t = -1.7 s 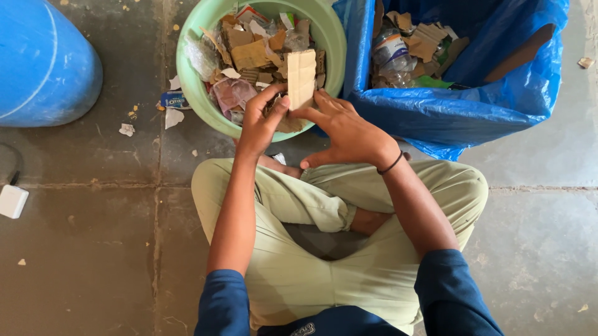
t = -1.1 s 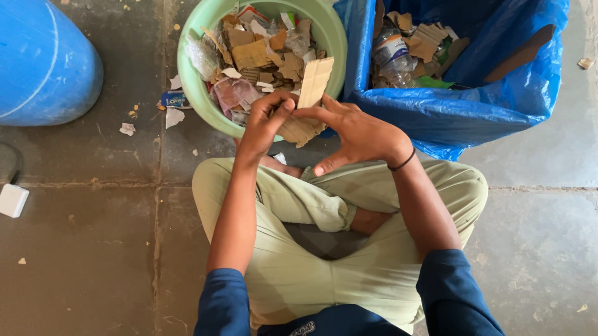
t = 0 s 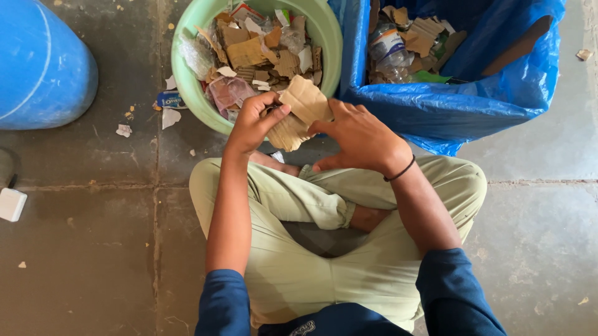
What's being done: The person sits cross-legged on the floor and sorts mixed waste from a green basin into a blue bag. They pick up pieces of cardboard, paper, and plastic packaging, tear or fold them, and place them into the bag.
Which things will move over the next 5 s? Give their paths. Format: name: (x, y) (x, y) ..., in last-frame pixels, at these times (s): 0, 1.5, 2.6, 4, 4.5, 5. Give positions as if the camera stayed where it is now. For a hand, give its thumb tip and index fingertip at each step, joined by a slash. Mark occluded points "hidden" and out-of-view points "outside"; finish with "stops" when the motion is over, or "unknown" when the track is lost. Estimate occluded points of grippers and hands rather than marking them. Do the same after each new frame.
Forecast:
flat tan cardboard piece: (306, 100) (293, 81) (194, 157) stops
small ribbed cardboard strip: hidden hidden hidden (297, 120) (294, 105) (304, 95)
left hand: (287, 108)/(290, 107) (281, 103)/(282, 103) (287, 102)/(288, 97) (294, 96)/(287, 105) (296, 100)/(290, 104) (292, 104)/(296, 108)
right hand: (317, 171)/(309, 132) (305, 146)/(313, 99) (300, 154)/(298, 100) (298, 139)/(299, 108) (304, 122)/(307, 98) (312, 104)/(318, 81)

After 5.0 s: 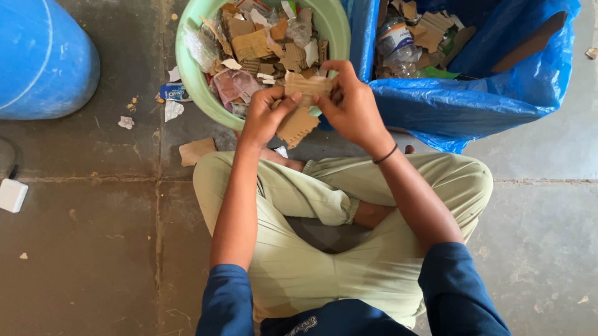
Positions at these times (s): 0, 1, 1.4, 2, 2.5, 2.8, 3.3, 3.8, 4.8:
small ribbed cardboard strip: (309, 88) (299, 87) (301, 85) (303, 83) (304, 82) (307, 79) (348, 69) (420, 41) (405, 66)
jagged brown cardboard piece: (296, 127) (295, 128) (298, 124) (303, 116) stops
left hand: (297, 96)/(301, 101) (296, 96)/(296, 101) (299, 96)/(291, 101) (298, 95)/(290, 98) (302, 93)/(293, 95) (297, 92)/(292, 84) (299, 95)/(292, 85) (300, 98)/(293, 90) (299, 91)/(298, 83)
right hand: (318, 97)/(325, 73) (318, 130)/(312, 104) (316, 132)/(313, 103) (303, 136)/(312, 86) (305, 128)/(317, 88) (311, 128)/(321, 87) (361, 110)/(353, 81) (443, 51)/(424, 63) (418, 57)/(419, 85)

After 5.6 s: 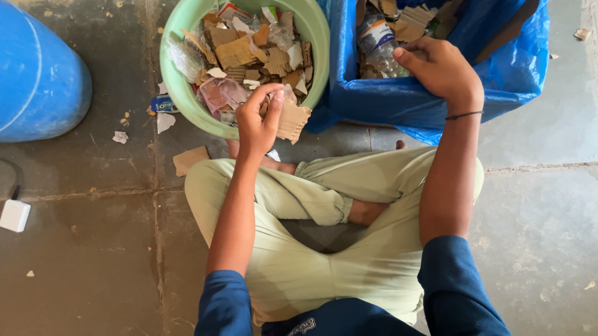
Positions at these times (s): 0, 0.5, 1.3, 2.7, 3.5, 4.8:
jagged brown cardboard piece: (292, 121) (284, 106) (268, 84) (284, 96) (283, 97) (319, 80)
left hand: (281, 94)/(282, 87) (273, 88)/(273, 84) (256, 87)/(248, 75) (273, 92)/(269, 77) (280, 97)/(275, 79) (243, 87)/(266, 86)
right hand: (396, 53)/(408, 49) (392, 57)/(407, 48) (387, 53)/(395, 32) (303, 142)/(293, 120) (292, 148)/(299, 121) (338, 163)/(316, 111)

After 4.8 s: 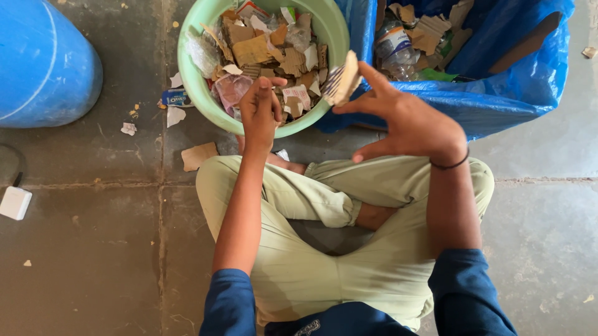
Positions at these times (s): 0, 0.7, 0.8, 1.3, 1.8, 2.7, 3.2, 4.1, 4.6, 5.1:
jagged brown cardboard piece: (342, 79) (402, 45) (398, 47) (393, 54) hidden hidden hidden hidden hidden hidden
tiny orange printed scrap: hidden hidden hidden hidden hidden (272, 93) (275, 85) (288, 89) (307, 100) (314, 103)
left hand: (263, 83)/(284, 84) (273, 85)/(286, 82) (275, 86)/(289, 82) (279, 86)/(290, 82) (280, 87)/(290, 81) (273, 97)/(274, 81) (278, 87)/(283, 89) (284, 87)/(290, 104) (303, 98)/(300, 112) (301, 101)/(304, 111)
right hand: (356, 162)/(337, 110) (404, 108)/(394, 78) (402, 108)/(391, 78) (399, 101)/(389, 83) (399, 81)/(397, 54) (393, 83)/(397, 52) (388, 86)/(394, 58) (313, 135)/(309, 106) (317, 126)/(313, 99) (320, 104)/(319, 96)

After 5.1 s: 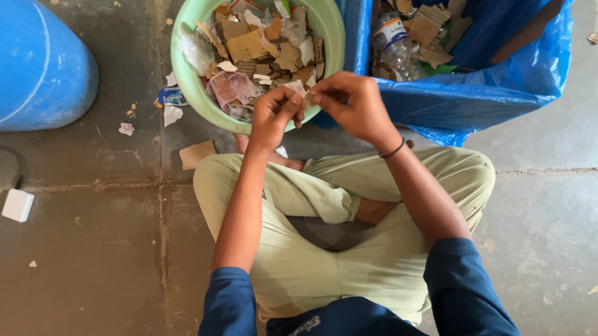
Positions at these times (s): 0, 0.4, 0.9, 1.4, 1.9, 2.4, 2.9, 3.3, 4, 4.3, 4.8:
tiny orange printed scrap: (309, 97) (353, 76) (411, 44) (417, 35) (409, 38) (405, 32) (404, 54) hidden hidden hidden hidden
left hand: (297, 96)/(300, 106) (290, 89)/(294, 102) (291, 87)/(293, 102) (292, 86)/(293, 100) (294, 89)/(294, 97) (294, 89)/(294, 99) (294, 88)/(296, 99) (294, 88)/(296, 99) (290, 88)/(293, 92) (291, 92)/(295, 86) (285, 91)/(290, 89)
right hand: (316, 98)/(314, 91) (360, 75)/(355, 66) (420, 36)/(416, 31) (408, 38)/(414, 23) (402, 41)/(413, 23) (402, 33)/(409, 17) (392, 49)/(406, 34) (418, 24)/(424, 26) (436, 13)/(418, 24) (418, 21)/(411, 30) (415, 23)/(409, 28)

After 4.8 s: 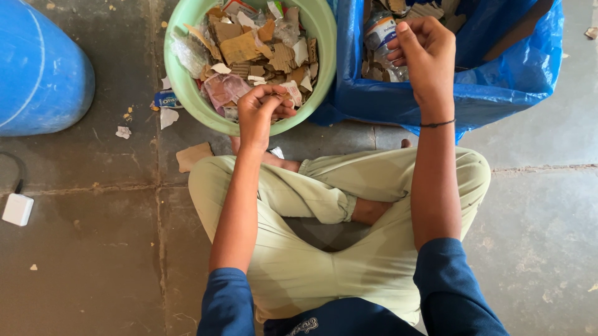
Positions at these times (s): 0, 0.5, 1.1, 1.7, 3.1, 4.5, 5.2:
tiny brown cardboard scrap: (283, 97) (289, 90) (292, 87) (291, 94) (296, 110) (429, 38) hidden
left hand: (279, 94)/(284, 91) (277, 91)/(285, 83) (286, 92)/(294, 85) (285, 96)/(289, 91) (301, 114)/(303, 83) (174, 91)/(168, 87) (187, 69)/(168, 58)
right hand: (403, 24)/(398, 28) (401, 25)/(395, 30) (398, 28)/(393, 31) (398, 30)/(394, 33) (301, 120)/(291, 104) (423, 49)/(428, 38) (396, 46)/(412, 46)

